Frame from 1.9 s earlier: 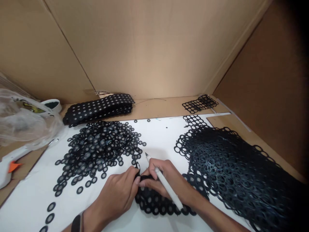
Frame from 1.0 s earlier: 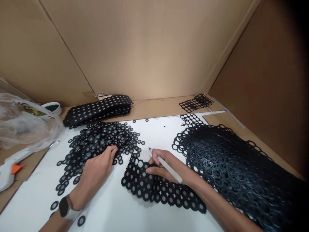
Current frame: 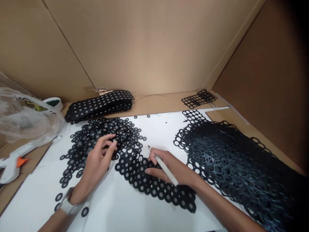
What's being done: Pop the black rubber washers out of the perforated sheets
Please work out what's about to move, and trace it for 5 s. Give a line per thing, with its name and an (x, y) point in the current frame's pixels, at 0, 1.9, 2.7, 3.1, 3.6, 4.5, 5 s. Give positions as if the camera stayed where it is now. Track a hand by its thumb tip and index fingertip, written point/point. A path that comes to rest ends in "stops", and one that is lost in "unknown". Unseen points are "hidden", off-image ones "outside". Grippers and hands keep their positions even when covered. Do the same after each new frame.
white craft knife: (164, 167) (165, 167) (157, 186) (162, 172) (162, 173) (158, 178) (158, 172)
black perforated rubber washer sheet: (154, 184) (147, 180) (133, 175) (142, 178) (140, 177) (141, 178) (138, 177)
right hand: (147, 169)/(156, 165) (147, 167)/(156, 164) (146, 176)/(155, 190) (146, 167)/(156, 168) (144, 166)/(155, 167) (147, 172)/(154, 182) (145, 169)/(151, 169)

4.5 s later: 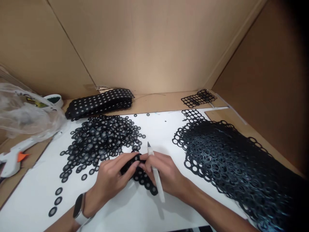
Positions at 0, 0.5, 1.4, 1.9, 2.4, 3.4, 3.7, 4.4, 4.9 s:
white craft knife: (156, 173) (156, 168) (156, 168) (158, 175) (156, 180) (164, 168) (163, 171) (158, 177) (160, 168)
black perforated rubber washer sheet: (140, 173) (137, 173) (136, 170) (137, 174) (133, 179) (136, 168) (135, 171) (132, 171) (130, 163)
left hand: (134, 163)/(138, 155) (111, 136)/(112, 132) (110, 134)/(111, 132) (133, 161)/(138, 157) (132, 161)/(136, 168) (131, 163)/(137, 153) (133, 165)/(137, 152) (132, 158)/(137, 163) (123, 147)/(127, 150)
right hand: (145, 168)/(152, 177) (143, 165)/(150, 165) (146, 164)/(151, 167) (141, 168)/(152, 173) (139, 174)/(150, 181) (141, 168)/(155, 164) (141, 164)/(156, 166) (140, 169)/(153, 176) (141, 164)/(153, 165)

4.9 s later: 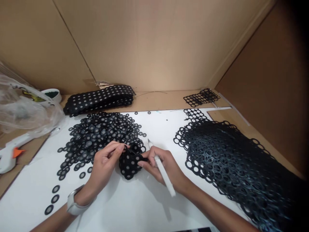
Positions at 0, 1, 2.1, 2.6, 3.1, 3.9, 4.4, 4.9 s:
white craft knife: (162, 169) (162, 171) (161, 164) (164, 163) (162, 167) (163, 168) (162, 169) (161, 170)
left hand: (123, 145)/(127, 149) (134, 161)/(139, 154) (123, 150)/(128, 141) (135, 164)/(139, 154) (131, 159)/(137, 152) (136, 165)/(142, 156) (136, 164)/(143, 157) (129, 151)/(135, 152)
right hand: (141, 163)/(155, 165) (142, 163)/(154, 168) (142, 164)/(154, 160) (143, 166)/(155, 158) (142, 162)/(155, 163) stops

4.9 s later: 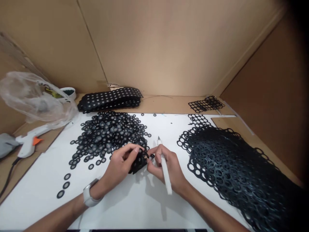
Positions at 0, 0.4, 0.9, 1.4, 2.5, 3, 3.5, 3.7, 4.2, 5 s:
white craft knife: (165, 167) (175, 170) (208, 193) (254, 224) (166, 157) (162, 166) (165, 161) (164, 164) (162, 170) (164, 168)
black perforated rubber washer sheet: (139, 161) (139, 161) (155, 175) (170, 189) (167, 181) (157, 181) (164, 182) (164, 184) (156, 181) (163, 185)
left hand: (136, 147)/(140, 149) (112, 128)/(116, 124) (133, 148)/(138, 143) (135, 172)/(138, 157) (144, 156)/(147, 150) (142, 152)/(142, 160) (128, 138)/(130, 132) (136, 154)/(141, 148) (133, 144)/(136, 151) (145, 159)/(149, 159)
right hand: (150, 163)/(161, 162) (157, 165)/(168, 165) unknown

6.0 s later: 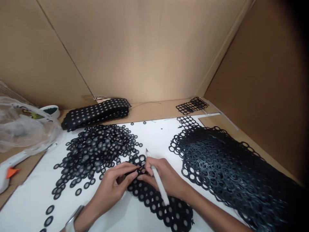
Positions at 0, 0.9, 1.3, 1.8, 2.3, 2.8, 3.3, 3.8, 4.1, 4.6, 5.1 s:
white craft knife: (158, 179) (159, 177) (158, 180) (159, 172) (152, 188) (159, 169) (159, 175) (155, 178) (156, 176) (153, 185) (149, 182)
black perforated rubber washer sheet: (157, 198) (154, 198) (152, 194) (154, 193) (141, 188) (146, 187) (145, 190) (140, 189) (140, 187) (136, 185) (133, 184)
left hand: (135, 173)/(140, 170) (135, 175)/(139, 166) (120, 156)/(125, 160) (124, 166)/(128, 160) (122, 156)/(124, 164) (118, 162)/(121, 157) (132, 176)/(138, 164) (110, 148)/(117, 147) (113, 150)/(113, 142) (131, 173)/(137, 171) (113, 149)/(114, 141)
right hand: (142, 177)/(152, 174) (144, 178)/(154, 173) (141, 180)/(152, 176) (143, 175)/(154, 168) (142, 181)/(150, 186) (143, 169)/(154, 164) (138, 178)/(152, 170) (139, 180)/(150, 174) (140, 178)/(152, 171) (140, 179)/(149, 188) (139, 178)/(146, 178)

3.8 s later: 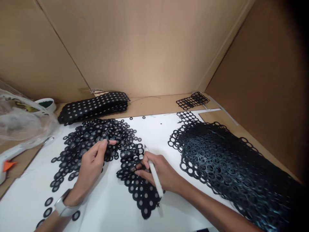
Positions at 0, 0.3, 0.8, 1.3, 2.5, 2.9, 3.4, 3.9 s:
white craft knife: (154, 172) (154, 170) (152, 179) (148, 176) (149, 177) (152, 177) (152, 175) (153, 181)
black perforated rubber washer sheet: (139, 182) (138, 181) (135, 179) (132, 177) (133, 176) (134, 171) (133, 170) (133, 166)
left hand: (108, 142)/(116, 142) (112, 144)/(112, 136) (130, 167)/(135, 165) (111, 143)/(112, 136) (114, 149)/(115, 143) (132, 167)/(138, 160) (131, 161)/(135, 157) (130, 165)/(136, 165)
right hand: (137, 174)/(149, 168) (139, 172)/(150, 165) (138, 173)/(147, 181) (138, 172)/(145, 172) (144, 182)/(145, 172) (144, 171)/(149, 178) (142, 170)/(148, 175) (140, 174)/(151, 181)

